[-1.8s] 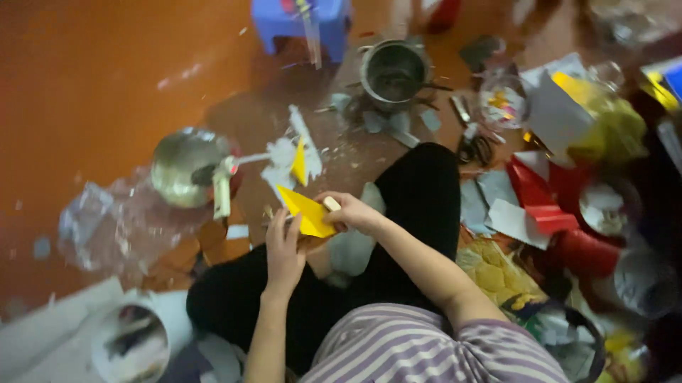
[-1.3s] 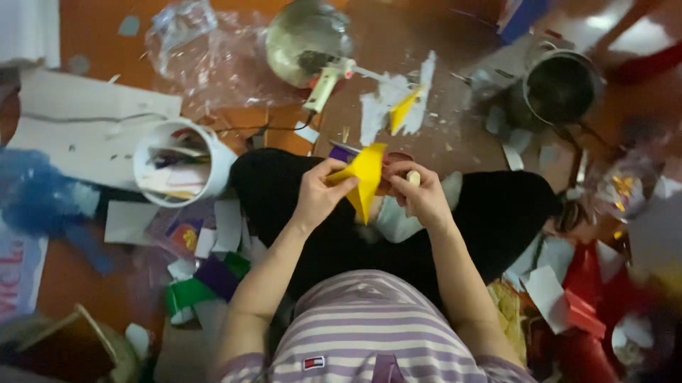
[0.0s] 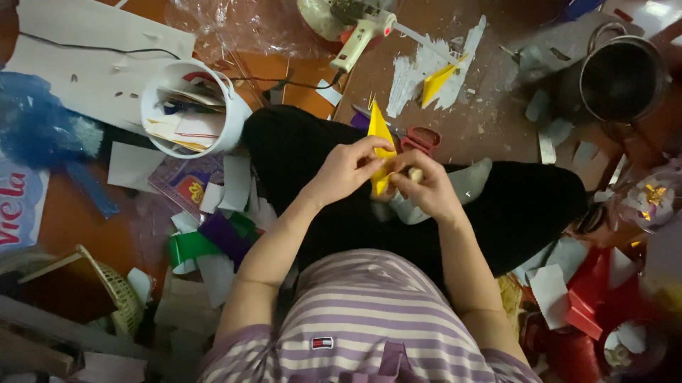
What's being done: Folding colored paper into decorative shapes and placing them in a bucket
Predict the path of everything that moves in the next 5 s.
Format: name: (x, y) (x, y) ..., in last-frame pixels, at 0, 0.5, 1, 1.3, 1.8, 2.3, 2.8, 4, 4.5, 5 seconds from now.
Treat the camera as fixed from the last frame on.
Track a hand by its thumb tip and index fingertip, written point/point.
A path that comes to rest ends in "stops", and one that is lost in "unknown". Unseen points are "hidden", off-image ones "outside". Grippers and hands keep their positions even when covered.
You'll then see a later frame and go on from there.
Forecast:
folded yellow paper cone: (380, 147) (394, 132) (408, 128) (400, 124) (421, 146) (421, 145) (424, 144) (521, 60) stops
small cream stapler: (416, 174) (419, 167) (422, 161) (441, 139) (406, 166) (404, 166) (403, 157) hidden (489, 112) (482, 138)
left hand: (383, 162)/(394, 149) (386, 152)/(399, 121) (387, 149)/(387, 156) (380, 142)/(380, 142) (380, 149)/(389, 143) (384, 153)/(390, 151) (383, 155)/(397, 139) (467, 97)/(464, 97) (230, 135)/(228, 131) (156, 137)/(157, 139)
right hand: (388, 177)/(391, 167) (387, 163)/(389, 165) (401, 155)/(420, 133) (438, 145)/(446, 123) (401, 168)/(402, 148) (395, 169)/(398, 152) (395, 157)/(400, 151) (504, 90)/(515, 71) (481, 115)/(494, 109) (486, 123)/(487, 125)

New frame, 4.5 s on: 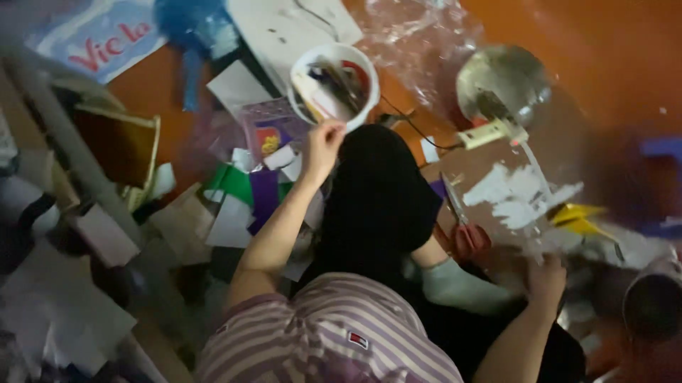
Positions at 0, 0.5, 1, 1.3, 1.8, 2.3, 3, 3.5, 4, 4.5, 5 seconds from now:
small cream stapler: (535, 255) (515, 271) (512, 272) (514, 271) (516, 273) (526, 284) stops
white plastic bucket: (335, 87) (335, 87) (335, 87) (334, 93) (335, 94) (326, 107) (339, 94) (515, 232) (489, 232) (480, 235) (473, 238)
left hand: (342, 130)/(344, 127) (287, 91)/(288, 93) (293, 84)/(288, 83) (308, 99)/(298, 74) (328, 89)/(346, 76) (316, 112)/(324, 103) (312, 92)/(313, 71) (471, 218)/(489, 201) (443, 223)/(457, 205) (462, 247)/(470, 237) (459, 256)/(457, 247)
right hand: (529, 254)/(540, 256) (528, 262)/(526, 264) (522, 262)/(524, 268) (525, 264)/(521, 265) (524, 263)/(525, 271) (478, 197)/(477, 194) (371, 137)/(369, 130) (522, 273)/(523, 268) (513, 247)/(512, 232) (494, 240)/(498, 234) (508, 259)/(504, 254)

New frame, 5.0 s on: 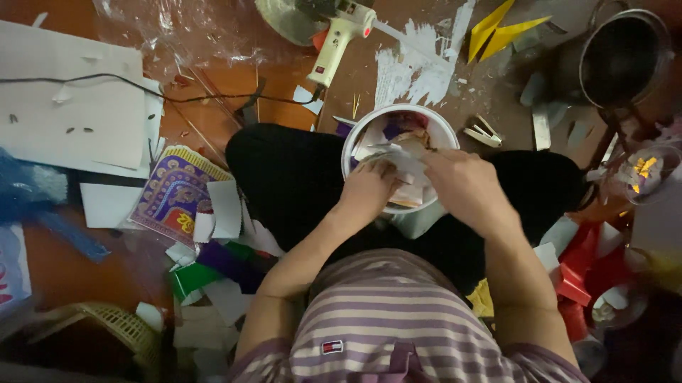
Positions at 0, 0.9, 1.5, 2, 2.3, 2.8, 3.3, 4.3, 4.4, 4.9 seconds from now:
white plastic bucket: (400, 157) (411, 169) stops
green paper triangle with white back: (405, 165) (396, 167) (384, 180) (385, 185) (390, 180) (454, 152) (430, 167) (409, 188) (409, 191) (397, 155)
green paper sheet with white back: hidden hidden hidden (367, 207) (367, 201) (378, 170) (400, 175) (391, 227) (389, 229) (374, 224)
purple paper with white back: hidden hidden hidden hidden hidden hidden hidden (384, 176) (387, 179) (398, 197)
left hand: (402, 181)/(396, 171) (385, 177)/(388, 159) (369, 186)/(365, 157) (357, 188)/(362, 185) (366, 191)/(359, 178) (371, 170)/(366, 151) (414, 189)/(404, 151) (408, 190)/(402, 180) (410, 194)/(402, 183) (385, 188)/(386, 180)
right hand: (433, 171)/(428, 166) outside outside (400, 192)/(403, 187) (402, 183)/(410, 187) (470, 156)/(474, 165) (415, 178)/(434, 179) (397, 199)/(401, 194) (396, 201)/(404, 193) (406, 184)/(417, 190)

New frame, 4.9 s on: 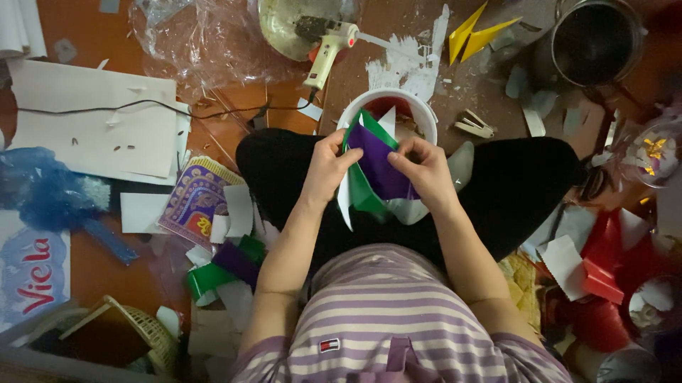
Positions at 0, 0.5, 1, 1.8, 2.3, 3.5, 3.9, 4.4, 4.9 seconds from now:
green paper triangle with white back: (375, 126) hidden hidden hidden hidden (384, 165) (382, 166) (392, 157) (398, 159)
green paper sheet with white back: (359, 191) (343, 126) (359, 119) (349, 115) (356, 158) (343, 152) (347, 161) (342, 146) (339, 146)
purple paper with white back: (380, 165) (367, 155) (351, 153) (378, 138) (377, 139) (381, 133) (385, 132) (358, 165) (360, 167)
left hand: (366, 156)/(367, 148) (356, 139)/(353, 136) (337, 133)/(335, 123) (345, 131)/(340, 150) (347, 133)/(357, 156) (352, 144)/(339, 165) (366, 138)/(349, 162) (358, 141)/(342, 160) (366, 140)/(347, 154)
right hand: (387, 154)/(398, 158) (394, 146)/(394, 147) (348, 195)/(367, 191) (374, 165)/(393, 114) (364, 164)/(369, 156) (377, 153)/(388, 154) (376, 154)/(388, 154) (397, 146)/(399, 128) (404, 149)/(404, 137)

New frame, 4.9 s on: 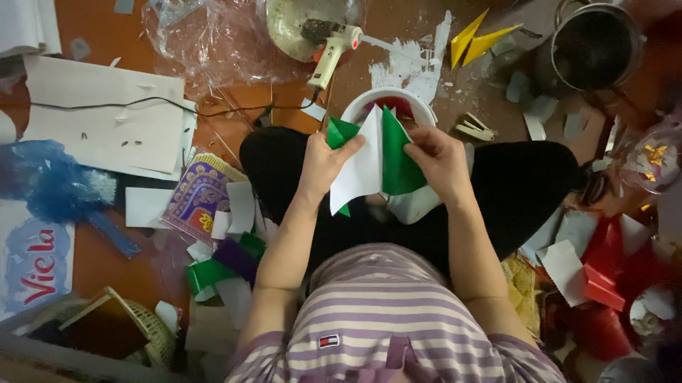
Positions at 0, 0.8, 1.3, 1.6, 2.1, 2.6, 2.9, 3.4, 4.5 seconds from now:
green paper triangle with white back: (399, 157) (404, 134) (405, 116) (415, 109) (426, 125) (421, 131) (424, 110) (410, 141) (370, 196)
green paper sheet with white back: (341, 140) (349, 156) (333, 152) (336, 171) (383, 163) (376, 164) stops
purple paper with white back: (360, 162) (386, 150) (387, 141) (402, 142) (412, 179) stops
left hand: (367, 136)/(349, 149) (359, 130)/(362, 110) (333, 121)/(321, 135) (350, 141)/(340, 147) (399, 107)/(404, 82) (413, 117)/(421, 110) (412, 113)/(422, 105) (367, 134)/(373, 125) (339, 206)/(359, 204)
right hand: (405, 147)/(405, 136) (412, 146)/(411, 135) (414, 135)/(419, 129) (425, 127)/(428, 120) (443, 121)/(445, 112) (415, 99)/(427, 99) (422, 112)/(433, 93) (476, 114)/(486, 112) (421, 174)/(419, 174)

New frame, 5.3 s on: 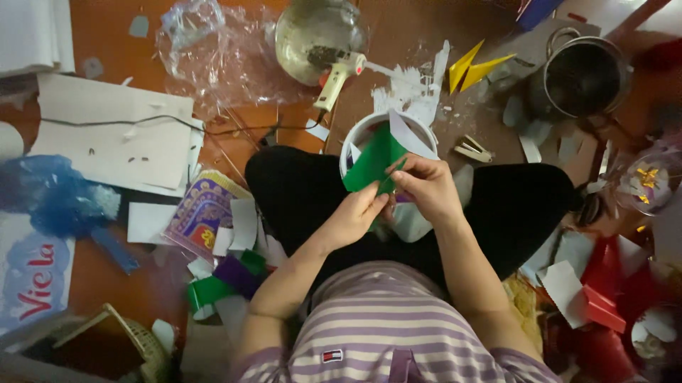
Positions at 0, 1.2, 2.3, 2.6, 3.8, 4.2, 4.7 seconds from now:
green paper triangle with white back: (386, 183) (385, 188) (391, 172) (389, 155) (397, 167) (405, 177) (398, 155)
left hand: (392, 198)/(389, 194) (389, 167)/(389, 171) (388, 183)/(388, 188) (378, 160)/(380, 159) (388, 173)/(394, 166) (394, 167)/(398, 173) (394, 155)/(395, 144)
right hand: (391, 173)/(394, 177) (397, 156)/(413, 169) (459, 140)/(468, 119) (394, 190)/(400, 186) (422, 161)/(420, 161) (415, 170)/(418, 173) (401, 172)/(403, 170)

